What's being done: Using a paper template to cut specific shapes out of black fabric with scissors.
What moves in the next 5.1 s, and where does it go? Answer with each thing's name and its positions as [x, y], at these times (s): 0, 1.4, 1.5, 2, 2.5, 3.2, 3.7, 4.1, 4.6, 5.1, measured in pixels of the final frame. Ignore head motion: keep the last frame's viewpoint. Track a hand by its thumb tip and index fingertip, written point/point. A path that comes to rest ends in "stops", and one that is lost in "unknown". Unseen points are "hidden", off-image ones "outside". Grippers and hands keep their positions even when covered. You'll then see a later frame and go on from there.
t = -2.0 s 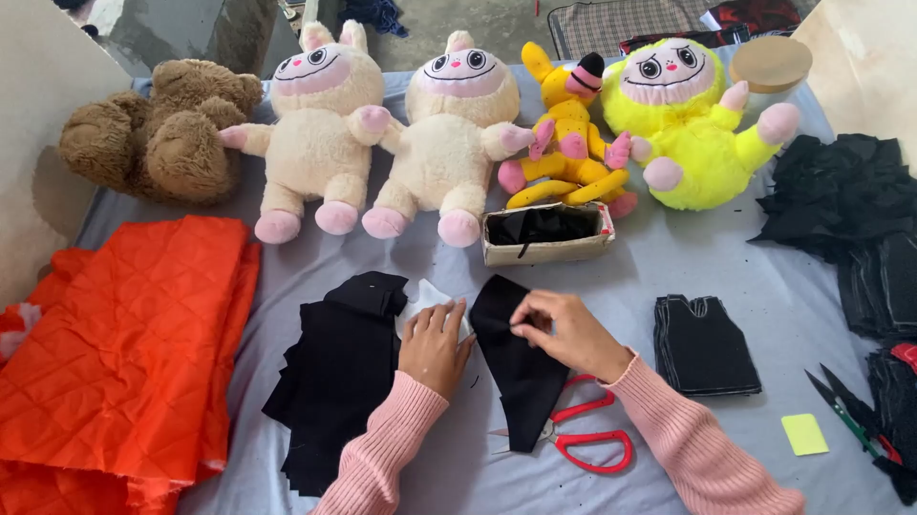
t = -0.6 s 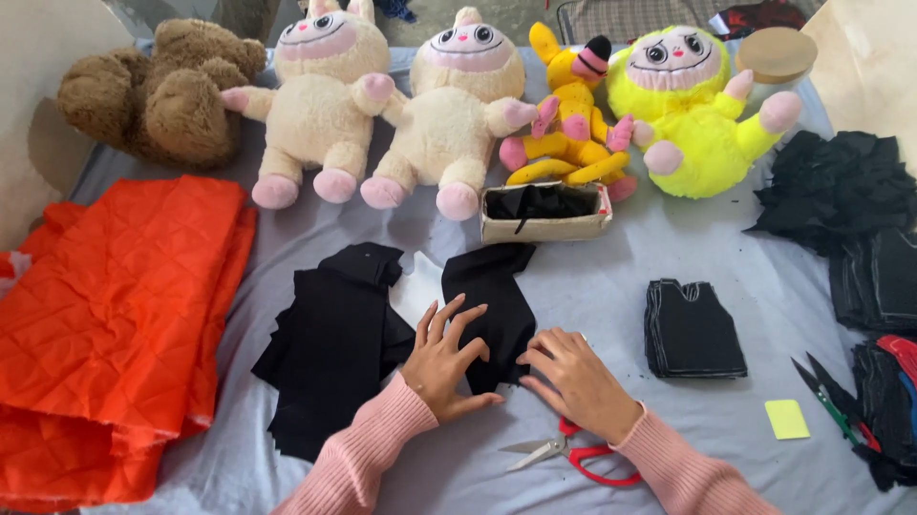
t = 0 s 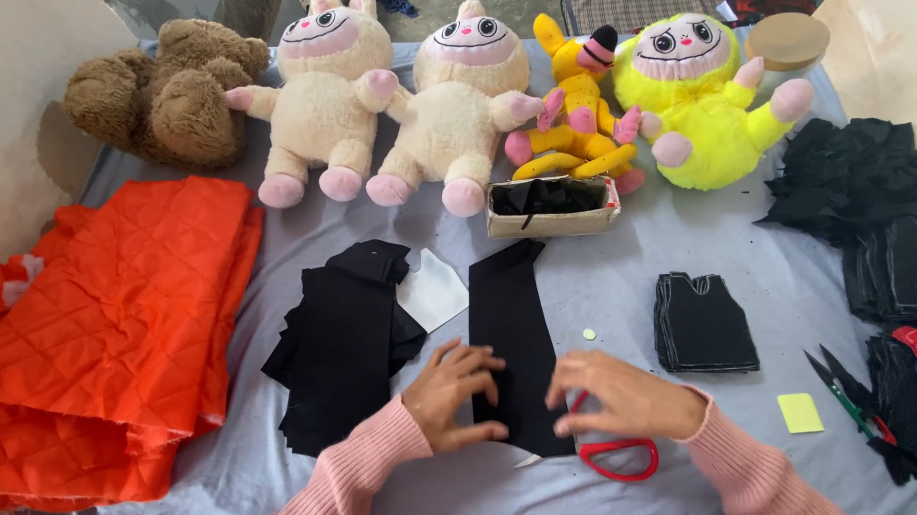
long black fabric piece: [512, 343] [513, 353] [511, 350] [514, 319] stops
white vest-shaped paper template: [431, 292] [441, 286] [441, 284] [431, 282] [508, 316] [517, 367] [514, 368] [512, 366] [516, 364] [510, 359]
small pale chalk piece: [589, 333] [589, 333] [589, 333] [589, 333] [589, 333] [589, 333] [583, 338] [571, 333] [560, 334] hidden
left hand: [504, 435]/[490, 406] [453, 320]/[444, 274] [452, 321]/[448, 278] [448, 303]/[459, 276] [517, 347]/[530, 322] [489, 393]/[498, 331] [492, 395]/[495, 322] [501, 401]/[501, 326] [514, 405]/[517, 336] [494, 378]/[484, 308]
right hand: [554, 433]/[554, 412] [492, 326]/[492, 291] [489, 324]/[491, 276] [488, 323]/[488, 289] [542, 269]/[522, 263] [578, 319]/[579, 304] [582, 345]/[580, 335] [573, 336]/[571, 330] [566, 334]/[557, 334] [550, 365]/[542, 343]

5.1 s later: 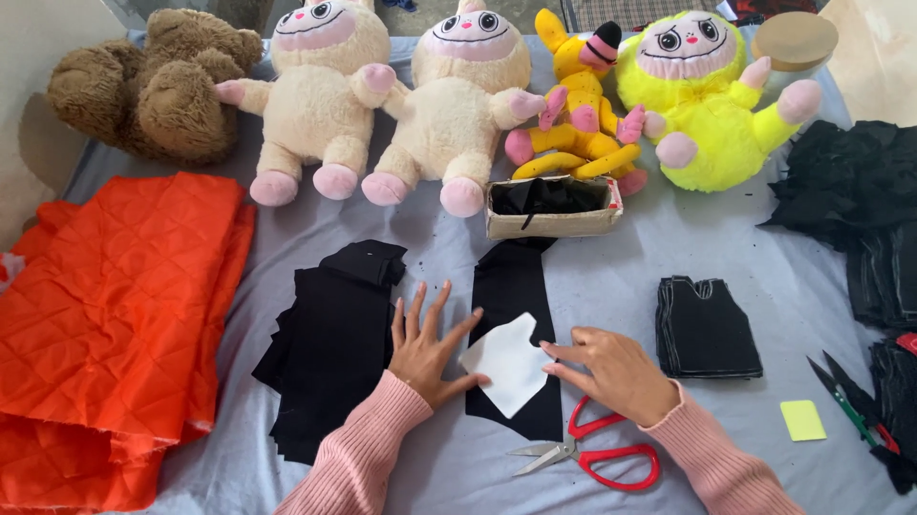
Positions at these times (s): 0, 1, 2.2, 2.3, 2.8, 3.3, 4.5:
left hand: [492, 383]/[481, 311] [494, 386]/[496, 320] [485, 386]/[491, 334] [485, 385]/[491, 334] [486, 385]/[489, 331] [484, 385]/[483, 331] [479, 389]/[477, 333]
right hand: [549, 370]/[541, 346] [536, 313]/[526, 281] [522, 354]/[524, 292] [522, 354]/[524, 292] [529, 341]/[528, 288] [531, 344]/[531, 290] [527, 343]/[527, 296]

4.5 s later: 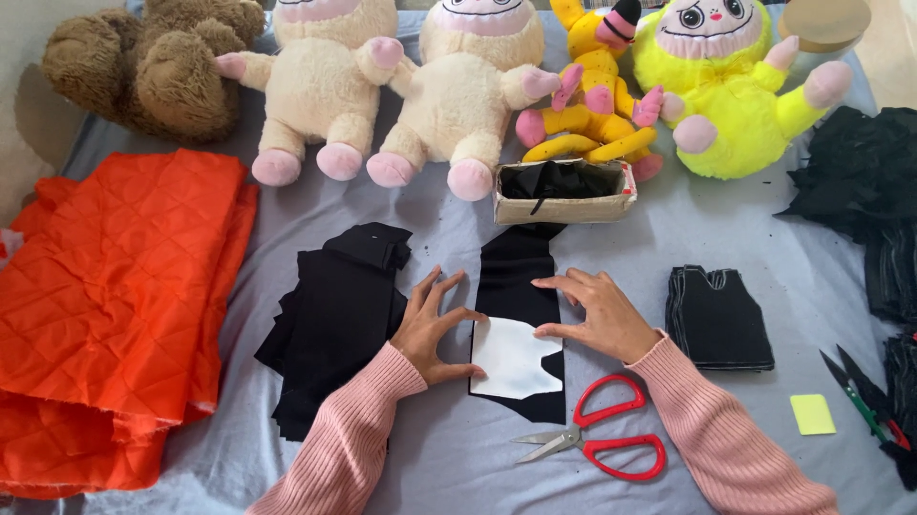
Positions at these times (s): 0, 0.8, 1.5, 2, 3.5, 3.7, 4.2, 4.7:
left hand: [485, 377]/[484, 320] [486, 380]/[476, 320] [476, 337]/[478, 314] [484, 372]/[491, 315] [483, 377]/[490, 320] [483, 377]/[491, 320] [481, 377]/[489, 320] [481, 388]/[488, 321]
right hand: [534, 331]/[535, 283] [535, 330]/[537, 279] [553, 387]/[561, 376] [528, 377]/[517, 322] [546, 316]/[533, 291] [551, 310]/[539, 285] [543, 327]/[544, 268] [540, 338]/[546, 261]

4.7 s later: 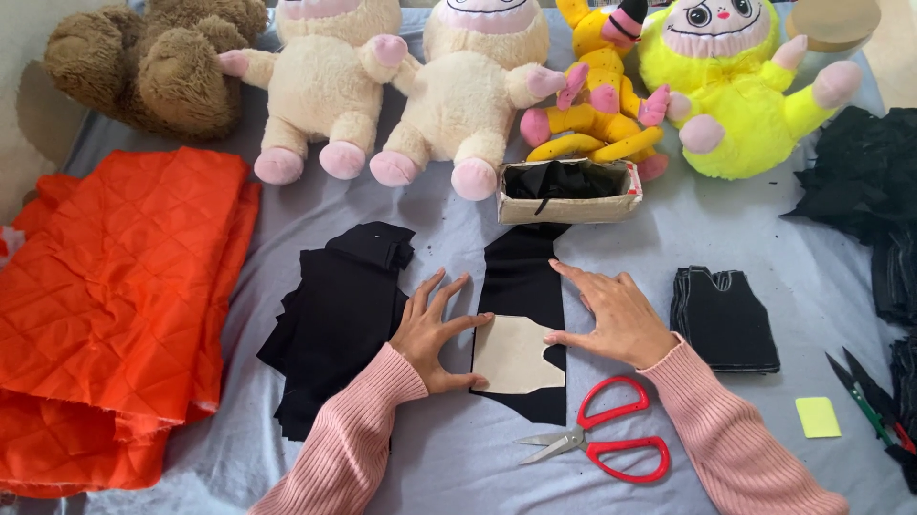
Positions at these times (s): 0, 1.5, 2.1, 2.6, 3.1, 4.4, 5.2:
small pale chalk piece: hidden hidden hidden hidden hidden [520, 307] [497, 315]
left hand: [485, 388]/[492, 321] [485, 377]/[492, 317] [486, 378]/[484, 320] [487, 378]/[484, 321] [487, 375]/[486, 321] [522, 365]/[531, 341] [526, 362]/[528, 348]
right hand: [545, 339]/[551, 261] [546, 338]/[553, 262] [545, 331]/[551, 265] [543, 345]/[548, 270] [521, 360]/[523, 297] [519, 311]/[518, 299] [502, 311]/[489, 305]

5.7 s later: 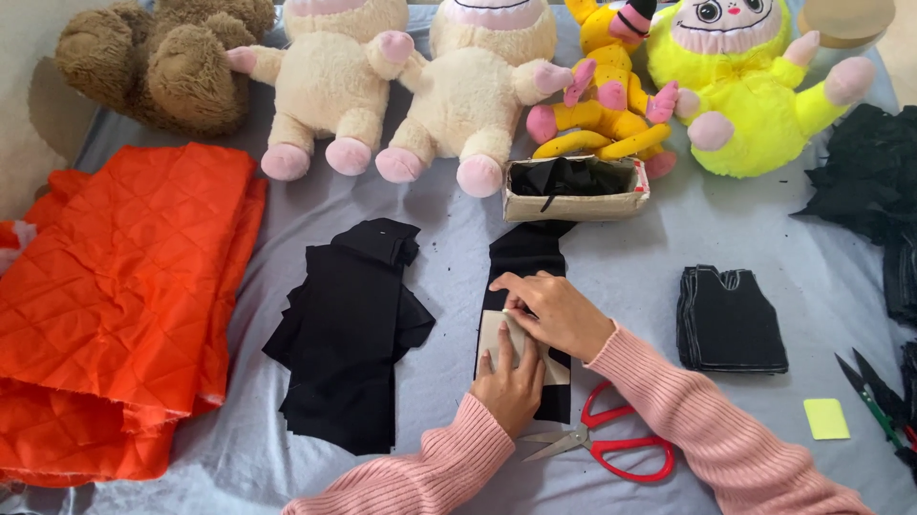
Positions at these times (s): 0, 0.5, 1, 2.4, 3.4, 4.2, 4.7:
small pale chalk piece: [506, 310] [520, 311] [486, 309] [498, 312] [535, 313] [533, 312] [553, 323]
right hand: [514, 311]/[494, 294] [529, 311]/[510, 297] [495, 304]/[474, 295] [508, 304]/[487, 299] [539, 311]/[523, 297] [537, 312]/[522, 289] [561, 325]/[536, 297]

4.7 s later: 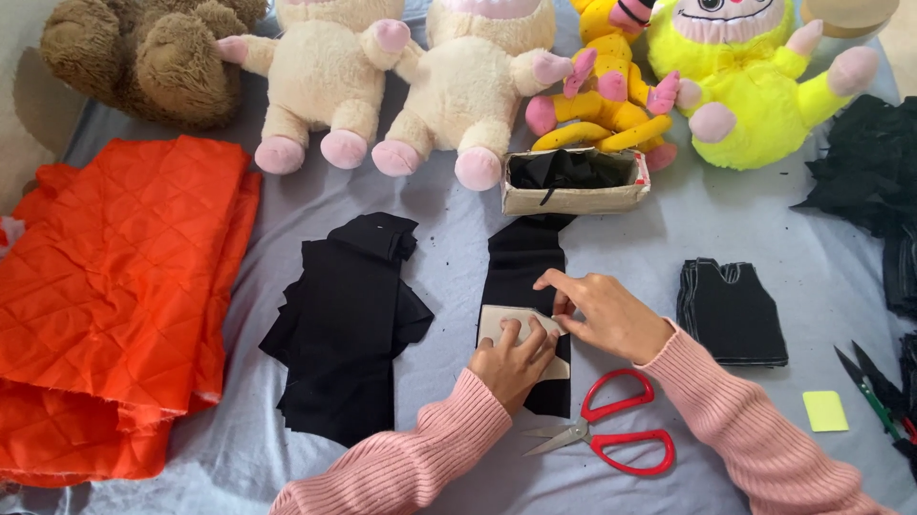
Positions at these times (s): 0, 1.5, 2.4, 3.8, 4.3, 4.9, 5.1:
small pale chalk piece: [555, 318] [571, 320] [571, 329] [569, 335] [554, 344] [558, 339] [571, 339]
right hand: [562, 319]/[537, 291] [574, 321]/[567, 292] [575, 331]/[567, 310] [575, 340]/[572, 337] [560, 342]/[557, 348] [569, 337]/[574, 343] [581, 339]/[582, 344]

